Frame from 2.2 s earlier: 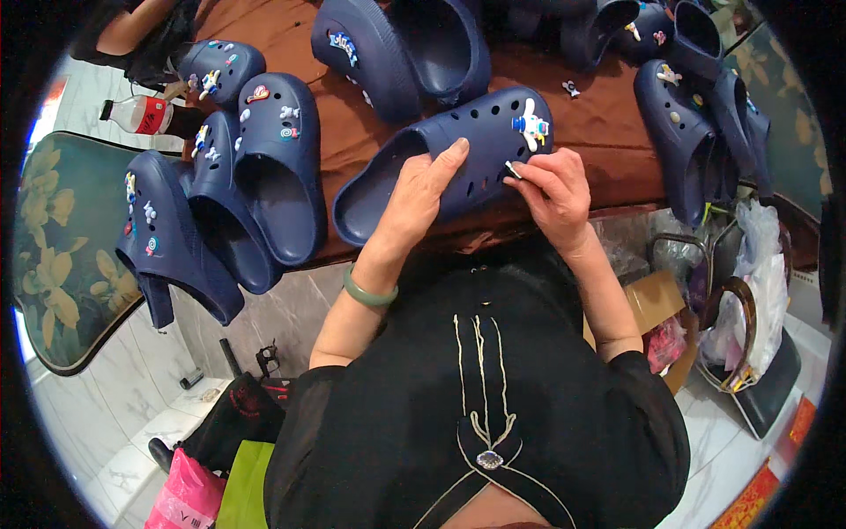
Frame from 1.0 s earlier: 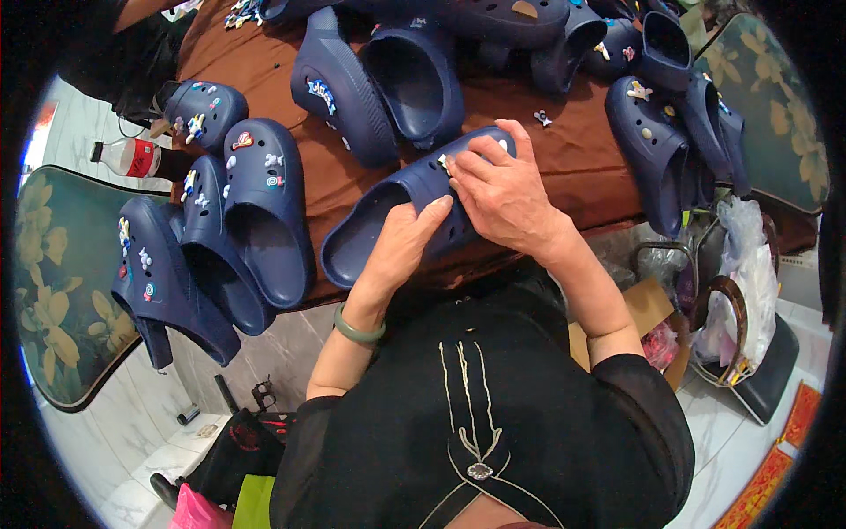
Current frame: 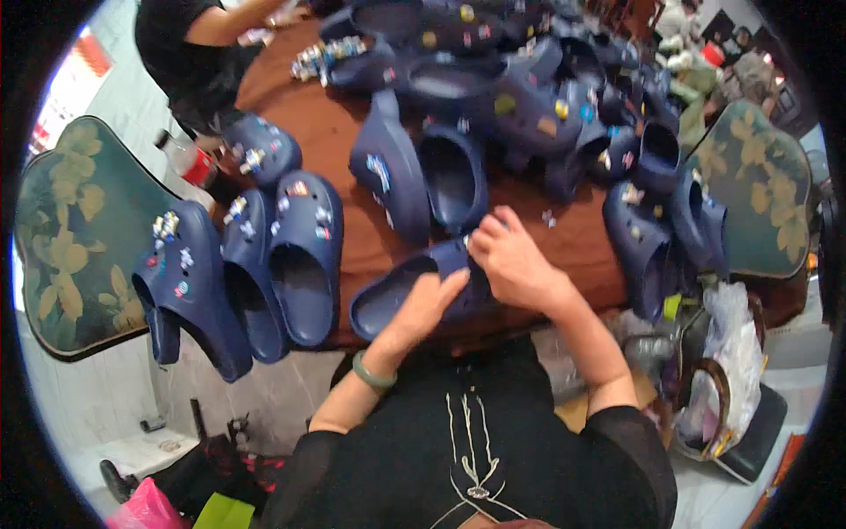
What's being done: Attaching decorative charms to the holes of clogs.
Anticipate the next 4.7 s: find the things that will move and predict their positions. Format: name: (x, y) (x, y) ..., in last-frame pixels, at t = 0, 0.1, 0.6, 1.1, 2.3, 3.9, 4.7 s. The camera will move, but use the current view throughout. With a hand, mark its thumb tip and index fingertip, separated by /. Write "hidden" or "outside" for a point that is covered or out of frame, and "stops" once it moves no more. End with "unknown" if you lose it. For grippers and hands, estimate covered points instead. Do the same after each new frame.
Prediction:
navy clog with white and blue cartoon charm: (423, 284) (430, 286) (441, 284) (444, 274) (442, 272) (256, 224) (263, 236)
small white and green charm: (468, 243) (472, 245) (473, 248) (474, 236) (483, 235) (220, 199) hidden
small pale bear charm: (549, 217) (549, 217) (531, 250) (512, 283) hidden (270, 205) (264, 194)
left hand: (465, 274)/(470, 268) (465, 275)/(470, 266) (464, 274)/(474, 276) (463, 253)/(475, 266) (488, 278)/(477, 283) (241, 228)/(236, 217) (364, 141)/(343, 139)
right hand: (489, 265)/(478, 253) (499, 249)/(488, 239) (544, 221)/(547, 211) (516, 287)/(512, 275) (503, 277)/(511, 279) (519, 258)/(522, 270) (507, 262)/(512, 271)

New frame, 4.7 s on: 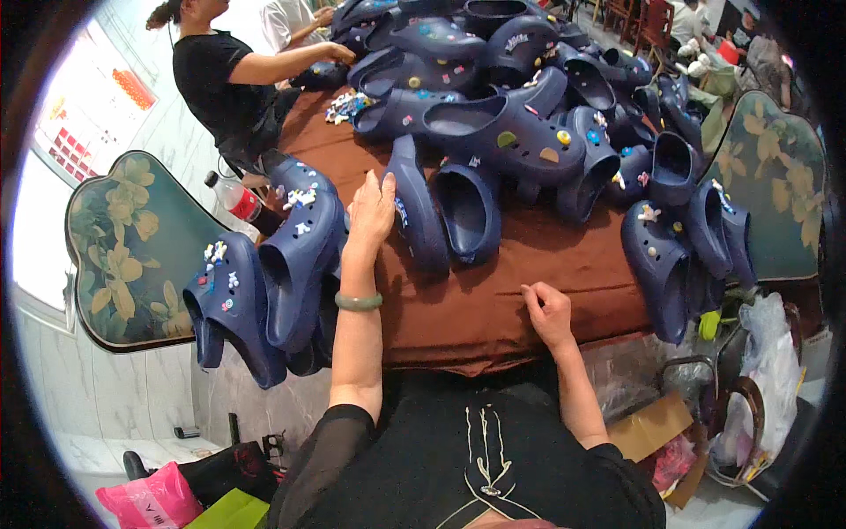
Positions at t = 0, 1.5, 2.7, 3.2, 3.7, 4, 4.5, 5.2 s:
navy clog with Alice and bear charms: (414, 205) (470, 317) (466, 318) (470, 314) stops
blue Alice banner charm: (400, 209) (508, 289) (546, 261) (551, 268) hidden hidden hidden hidden
small pale bear charm: hidden (538, 328) (528, 303) (528, 300) (527, 295) (539, 285) (558, 269) (550, 277)
small pale bear charm: hidden (515, 341) (511, 321) (509, 324) (507, 318) (506, 315) (507, 317) (498, 309)
left hand: (391, 181)/(374, 179) (490, 315)/(500, 290) (469, 294)/(482, 289) (480, 316)/(493, 310) (472, 307)/(483, 303) (474, 306)/(483, 301) (471, 307)/(484, 304) (467, 301)/(478, 297)
right hand: (526, 289)/(532, 297) (509, 305)/(497, 270) (552, 267)/(548, 260) (555, 275)/(553, 266) (524, 307)/(516, 282) (522, 276)/(519, 264) (553, 271)/(556, 257) (494, 315)/(495, 305)

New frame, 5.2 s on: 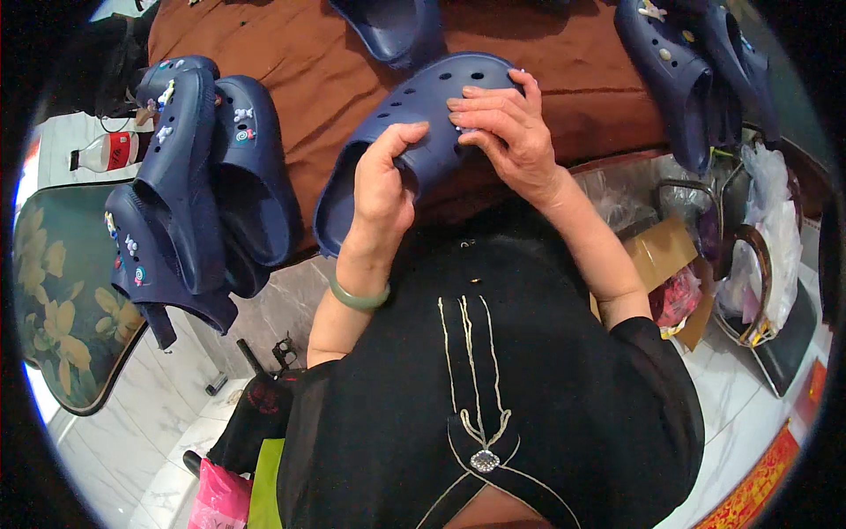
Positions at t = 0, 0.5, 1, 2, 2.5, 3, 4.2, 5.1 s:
navy clog with Alice and bear charms: (416, 139) (417, 139) (384, 157) (387, 172) (395, 158) (409, 173) (406, 172) (410, 181)
blue Alice banner charm: hidden hidden (503, 63) (412, 117) (430, 103) (435, 118) (431, 129) (445, 142)
small pale bear charm: (461, 128) (552, 47) (554, 56) stops
left hand: (411, 127)/(426, 116) (415, 129)/(430, 116) (365, 161)/(381, 151) (436, 179)/(448, 132) (440, 191)/(457, 157) (443, 176)/(465, 151) (438, 176)/(460, 154) (438, 173)/(448, 151)
right hand: (458, 138)/(456, 123) (542, 54)/(541, 31) (507, 94)/(506, 66) (452, 112)/(429, 104) (482, 116)/(464, 102) (462, 139)/(460, 122) (460, 143)/(460, 131) (490, 156)/(476, 141)

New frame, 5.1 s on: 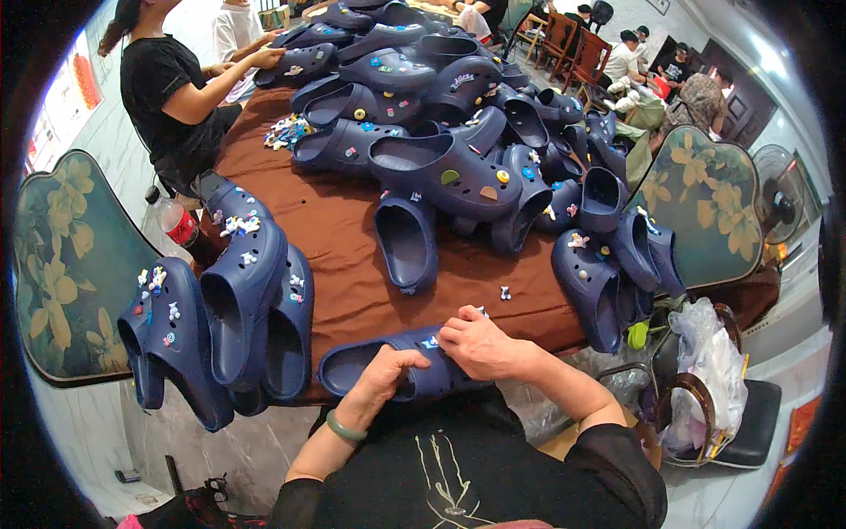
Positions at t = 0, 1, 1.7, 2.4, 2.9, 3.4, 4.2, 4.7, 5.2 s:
navy clog with Alice and bear charms: (403, 364) (407, 338) stops
blue Alice banner charm: (430, 343) (418, 304) (419, 303) (420, 302) (418, 303) (419, 303) stops
small pale bear charm: (482, 311) (488, 308) (453, 346) (446, 340) (448, 338) (449, 338) (451, 338) (450, 337) (456, 339)
small pale bear charm: (505, 292) (505, 292) (505, 292) (505, 292) (505, 292) (492, 299) (465, 315) (462, 313) (471, 319)
left hand: (423, 361)/(431, 349) (431, 354)/(435, 334) (431, 353)/(437, 342) (434, 356)/(438, 338) (437, 361)/(437, 336) (437, 361)/(438, 337) (437, 362)/(441, 341) (436, 360)/(441, 340) (444, 364)/(447, 347)
right hand: (457, 354)/(450, 344) (487, 311)/(487, 298) (458, 349)/(458, 337) (448, 339)/(458, 323) (513, 287)/(515, 281) (488, 305)/(494, 294) (477, 335)/(471, 312) (475, 334)/(467, 314) (499, 314)/(491, 305)

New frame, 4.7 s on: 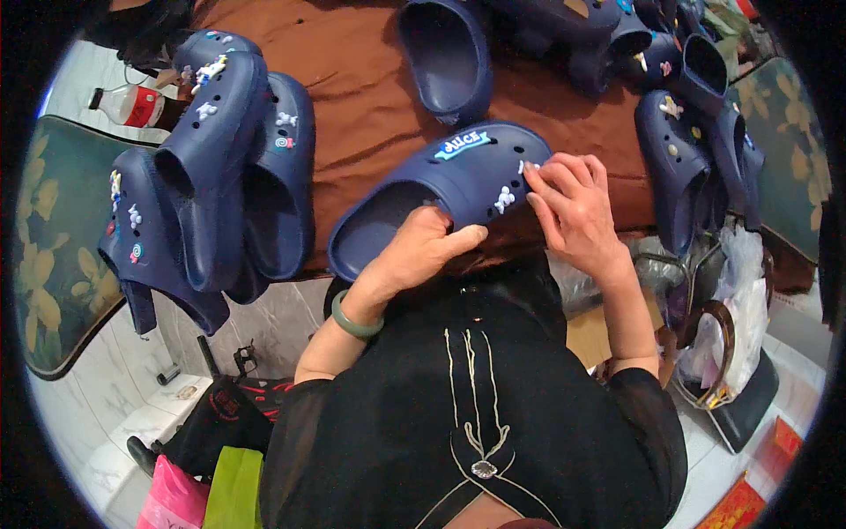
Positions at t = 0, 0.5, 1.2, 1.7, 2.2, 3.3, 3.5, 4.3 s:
navy clog with Alice and bear charms: (436, 192) (440, 199) (129, 282) (105, 257) (105, 247) (97, 251) stops
navy clog with smiley and semicircle charms: (555, 16) (555, 16) (555, 16) (555, 16) (555, 16) outside (473, 43) (441, 246)
navy clog with small blue charms: (446, 60) (446, 60) (446, 60) (446, 60) (446, 60) (446, 60) (446, 60) (429, 71)
small pale bear charm: (504, 200) (511, 205) (110, 253) (79, 207) (78, 201) stops
small pale bear charm: (525, 168) (539, 179) (96, 160) (81, 179) (83, 175) stops
yellow smiley charm: hidden outside outside outside outside (613, 10) (618, 59) (535, 226)
white and red charm: hidden hidden hidden hidden hidden hidden outside (471, 194)
left hand: (482, 231)/(491, 200) (492, 237)/(497, 209) (149, 317)/(135, 262) (96, 223)/(104, 210) (92, 228)/(94, 245) (531, 2)/outside (503, 103)/(481, 61) (458, 279)/(439, 246)
right hand: (537, 199)/(531, 170) (571, 177)/(561, 161) (559, 154)/(556, 147) (553, 158)/(551, 150) (552, 164)/(551, 156) (546, 160)/(546, 153) (544, 159)/(545, 149) (493, 91)/(475, 70)

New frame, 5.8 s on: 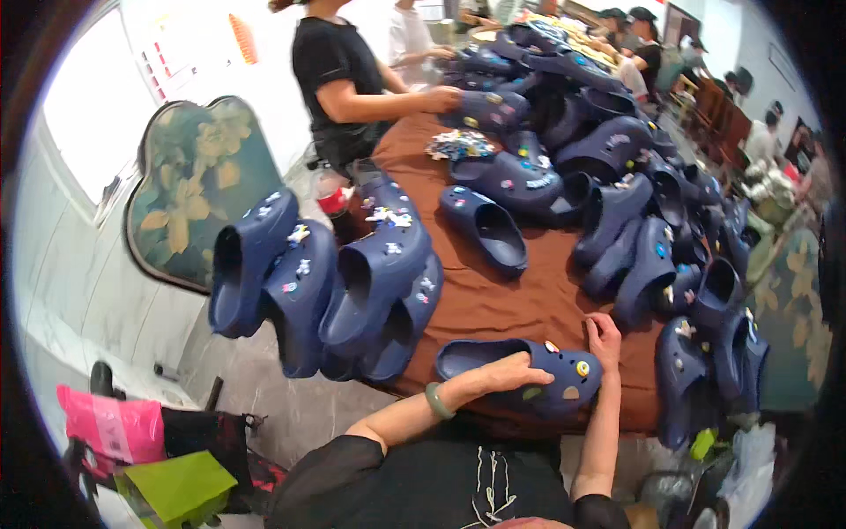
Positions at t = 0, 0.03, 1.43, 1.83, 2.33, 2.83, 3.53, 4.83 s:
navy clog with smiley and semicircle charms: (522, 374) (520, 375) (499, 382) stops
yellow smiley charm: (582, 368) (581, 369) (561, 359) hidden hidden hidden hidden hidden
white and red charm: (551, 346) (551, 348) (523, 353) (528, 356) hidden hidden hidden hidden
left hand: (546, 380)/(549, 376) (548, 379)/(552, 376) (524, 390)/(533, 378) (526, 393)/(537, 378) (525, 392)/(533, 383) (530, 390)/(527, 387) (526, 389)/(522, 388) (536, 385)/(537, 383)
right hand: (591, 321)/(590, 318) (589, 321)/(588, 317) (553, 361)/(554, 348) (548, 340)/(546, 331) (522, 355)/(517, 354) (526, 350)/(530, 349) (526, 350)/(538, 348) (538, 364)/(547, 359)

